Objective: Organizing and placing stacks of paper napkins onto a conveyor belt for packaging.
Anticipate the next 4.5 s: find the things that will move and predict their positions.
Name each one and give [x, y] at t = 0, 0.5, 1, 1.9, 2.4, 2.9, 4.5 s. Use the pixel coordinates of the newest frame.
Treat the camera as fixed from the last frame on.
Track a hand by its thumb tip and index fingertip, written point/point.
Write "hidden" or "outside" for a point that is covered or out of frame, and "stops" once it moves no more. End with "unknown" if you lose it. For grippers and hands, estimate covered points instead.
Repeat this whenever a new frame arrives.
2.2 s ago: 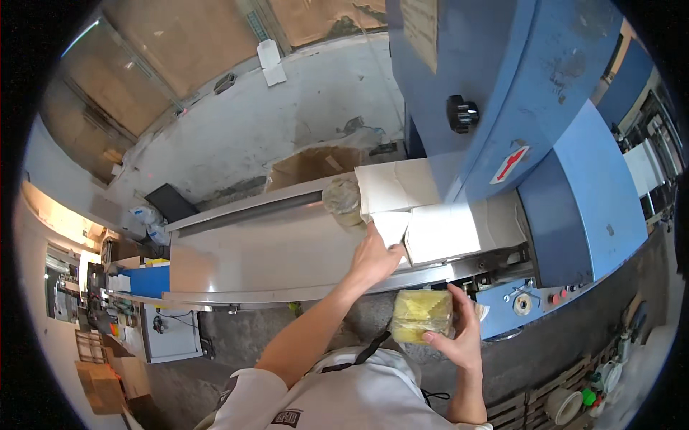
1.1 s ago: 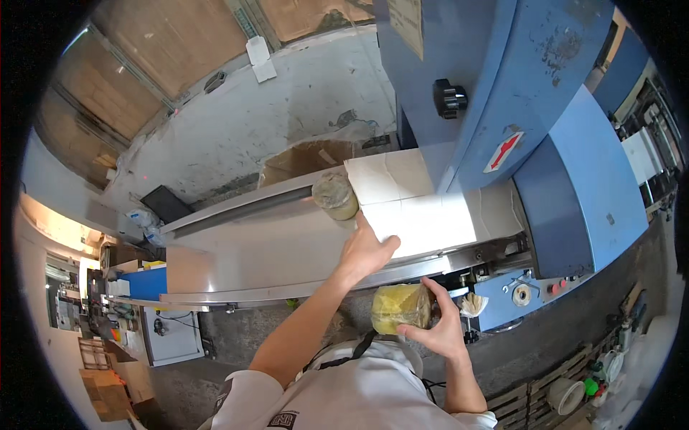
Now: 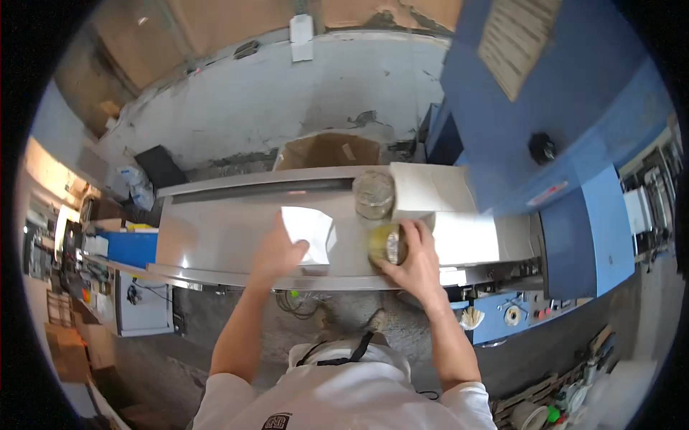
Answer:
yellow tape-wrapped cylindrical weight: [386, 244] [407, 252] stops
stack of white paper napkins: [308, 234] [309, 235] [285, 230] [307, 240] [302, 239] [299, 240] [308, 240]
left hand: [305, 243]/[293, 214] [306, 232]/[305, 224] [287, 267]/[266, 215] [288, 247]/[292, 242] [285, 245]/[289, 248] [294, 246]/[294, 251] [290, 249]/[290, 250]
right hand: [390, 263]/[409, 225] [323, 226]/[327, 232] [303, 264]/[318, 233] [338, 243]/[337, 230] [299, 264]/[338, 222] [315, 247]/[339, 223] [321, 245]/[344, 224]

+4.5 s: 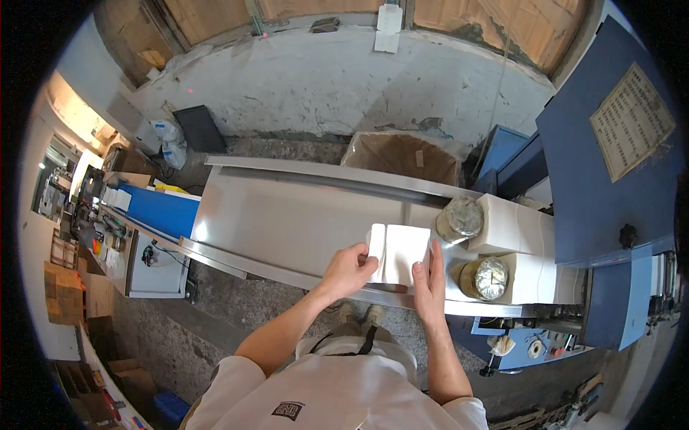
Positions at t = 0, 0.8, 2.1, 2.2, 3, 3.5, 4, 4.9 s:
grey-brown tape-wrapped cylindrical weight: [459, 220] [459, 220] [459, 220] [459, 220] [466, 221] [439, 270] [437, 268] [483, 232]
stack of white paper napkins: [403, 255] [397, 253] [359, 243] [353, 244] [287, 239] stops
stack of white napkins with gold logo: hidden hidden hidden hidden [498, 229] [493, 236] [487, 235] [385, 244]
thin bunch of white napkins: [376, 253] [418, 168] [418, 168] [418, 168] [418, 168] hidden hidden hidden
left hand: [379, 260]/[374, 259] [363, 198]/[361, 198] [340, 226]/[356, 229] [338, 226]/[347, 227] [368, 206]/[365, 192] [515, 220]/[487, 195] [504, 218]/[487, 204] [388, 229]/[385, 216]
right hand: [419, 264]/[438, 244] [404, 270]/[444, 245] [372, 244]/[374, 240] [370, 242]/[368, 239] [444, 227]/[463, 199] [413, 272]/[436, 248] [412, 273]/[434, 248] [441, 232]/[441, 223]

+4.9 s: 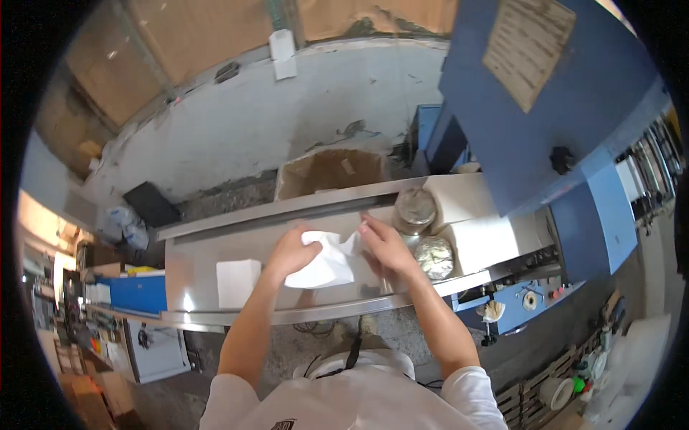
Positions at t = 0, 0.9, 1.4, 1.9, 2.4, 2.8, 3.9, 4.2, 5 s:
stack of white napkins with gold logo: [321, 259] [331, 258] [335, 257] [331, 258] [337, 256] [348, 255] [310, 271] [274, 294] [165, 312]
thin bunch of white napkins: hidden hidden hidden hidden [309, 258] [311, 201] hidden hidden hidden
left hand: [318, 245]/[315, 234] [322, 256]/[320, 251] [314, 257]/[317, 255] [320, 260]/[318, 254] [311, 260]/[313, 260] [301, 201]/[309, 200] [285, 271]/[285, 253] [260, 294]/[256, 273] [152, 301]/[173, 289]
right hand: [367, 229]/[369, 220] [356, 239]/[349, 243] [360, 241]/[353, 244] unknown

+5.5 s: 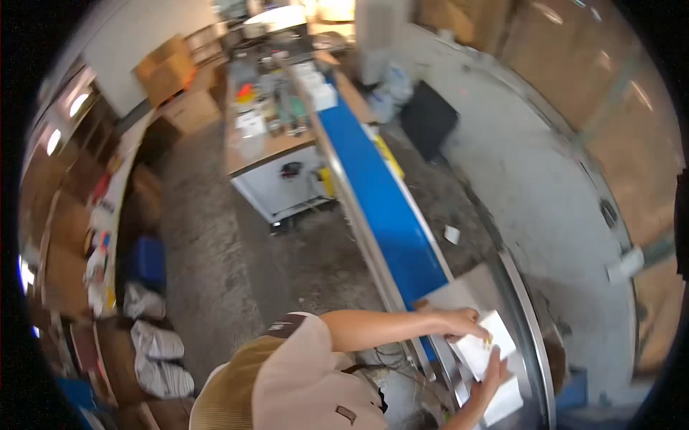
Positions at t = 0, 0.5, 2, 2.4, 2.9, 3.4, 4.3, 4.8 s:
stack of white napkins with gold logo: [483, 343] [491, 309] hidden hidden hidden hidden [495, 303] [495, 303]
clear plastic bag: [252, 138] [252, 138] [219, 118] [236, 108] [233, 114] stops
left hand: [489, 331]/[485, 329] [497, 300]/[491, 291] [222, 127]/[224, 125] [244, 119]/[235, 117] [249, 138]/[247, 141] [243, 131]/[248, 129] [310, 279]/[319, 279] [421, 360]/[426, 361]
right hand: [501, 350]/[504, 345] [500, 373]/[510, 360] [290, 209]/[299, 209] [288, 187]/[298, 186] [264, 179]/[274, 177] [261, 194]/[275, 193] [291, 322]/[310, 326] [411, 406]/[418, 408]

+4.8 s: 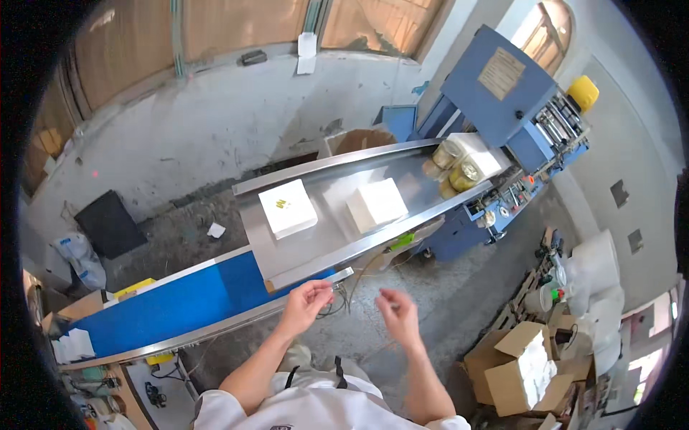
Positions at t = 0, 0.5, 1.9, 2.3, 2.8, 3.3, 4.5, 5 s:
thin bunch of gold-logo napkins: hidden hidden [412, 155] [392, 177] [394, 186] [378, 199] [282, 207] hidden
left hand: [331, 294]/[333, 288] [324, 283]/[322, 278] [397, 213]/[413, 227] [381, 173]/[374, 172] [371, 191]/[381, 199] [375, 190]/[366, 172] [271, 206]/[258, 198] [270, 197]/[276, 202]
right hand: [382, 300]/[385, 292] [370, 220]/[382, 208] [443, 160]/[422, 152] [421, 185]/[409, 183] [412, 196]/[401, 188] [392, 204]/[385, 179] [305, 204]/[306, 199] [299, 204]/[304, 198]

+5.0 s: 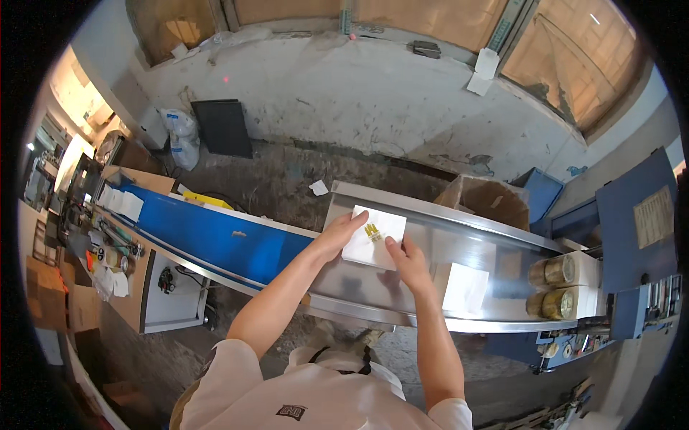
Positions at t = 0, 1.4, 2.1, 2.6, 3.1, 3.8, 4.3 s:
white napkin with gold logo: hidden [468, 285] [459, 286] [438, 285] [435, 296] [389, 248] [381, 234]
left hand: [368, 214]/[373, 219] [436, 283]/[432, 278] [448, 274]/[455, 278] [424, 285]/[423, 282] [420, 274]/[431, 264] [378, 229]/[378, 230] [363, 221]/[361, 212]
right hand: [391, 242]/[402, 234] [451, 299]/[456, 300] [476, 304]/[466, 299] [459, 289]/[462, 275] [528, 353]/[493, 312] [413, 248]/[415, 241] [402, 236]/[420, 222]

